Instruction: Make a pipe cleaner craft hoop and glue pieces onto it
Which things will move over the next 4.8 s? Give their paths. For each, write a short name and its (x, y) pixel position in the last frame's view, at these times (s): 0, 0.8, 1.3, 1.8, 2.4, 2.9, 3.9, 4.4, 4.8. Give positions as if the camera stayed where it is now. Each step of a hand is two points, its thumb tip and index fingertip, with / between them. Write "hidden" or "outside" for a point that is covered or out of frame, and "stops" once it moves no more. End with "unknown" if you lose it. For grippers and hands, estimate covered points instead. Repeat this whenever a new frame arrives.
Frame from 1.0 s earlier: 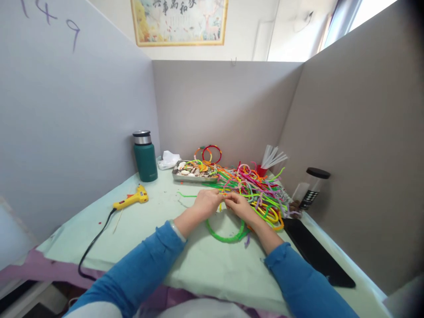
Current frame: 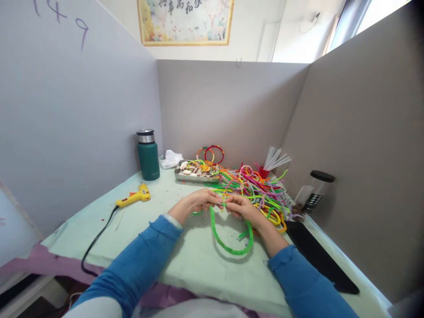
green pipe cleaner hoop: (232, 230) (228, 222) (224, 218) (227, 220) (227, 221) (226, 222) (226, 220) (228, 222) (234, 227)
right hand: (227, 205)/(227, 206) (230, 196)/(228, 197) (230, 198)/(229, 200) (228, 199)/(230, 202) (226, 200)/(230, 204) (226, 198)/(224, 199) (226, 199)/(222, 199) (226, 200)/(223, 200) (230, 202)/(226, 202)

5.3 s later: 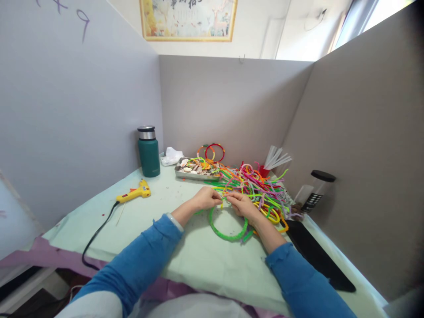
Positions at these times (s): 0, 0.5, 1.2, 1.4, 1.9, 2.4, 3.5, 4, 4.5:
left hand: (221, 202)/(220, 206) (223, 200)/(224, 202) (227, 198)/(225, 198) (226, 197)/(225, 197) (225, 200)/(222, 198) (226, 200)/(221, 202) (224, 211)/(220, 209) (219, 199)/(223, 199) (227, 201)/(226, 199)
right hand: (227, 197)/(224, 198) (224, 201)/(222, 205) (228, 201)/(229, 206) (228, 200)/(229, 204) (229, 197)/(229, 201) (227, 196)/(227, 200) (226, 200)/(223, 199) (226, 200)/(224, 199) (225, 201)/(223, 203)

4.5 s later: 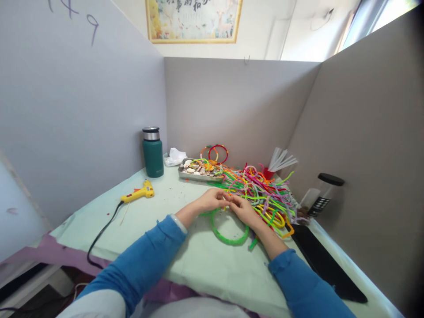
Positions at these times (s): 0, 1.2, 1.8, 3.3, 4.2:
left hand: (231, 203)/(230, 201) (224, 204)/(224, 200) (224, 203)/(221, 204) (225, 200)/(227, 201) (225, 202)/(223, 203)

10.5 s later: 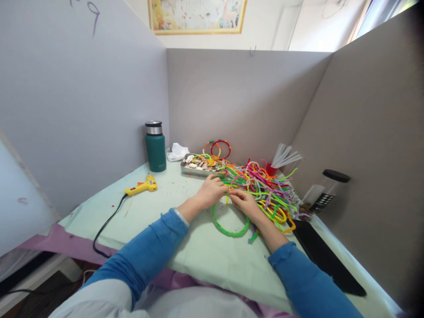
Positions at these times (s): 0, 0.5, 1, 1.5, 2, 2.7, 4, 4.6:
green pipe cleaner hoop: (231, 216) (231, 218) (233, 224) (233, 221) (231, 217) (231, 216) (234, 222) (234, 222)

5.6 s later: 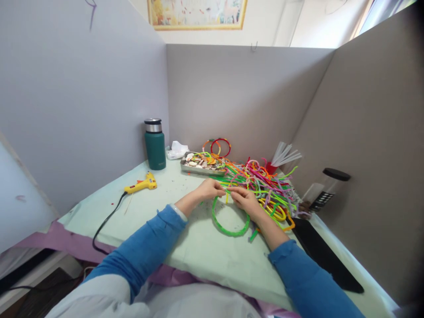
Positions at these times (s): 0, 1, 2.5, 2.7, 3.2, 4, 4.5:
green pipe cleaner hoop: (231, 215) (229, 213) (233, 217) (234, 219) (237, 226) (233, 216) (233, 215)
right hand: (231, 193)/(227, 190) (231, 193)/(226, 191) (229, 197)/(226, 197) (229, 200)/(226, 200) (232, 201)/(227, 201) (233, 194)/(229, 192) (233, 193)/(229, 191)

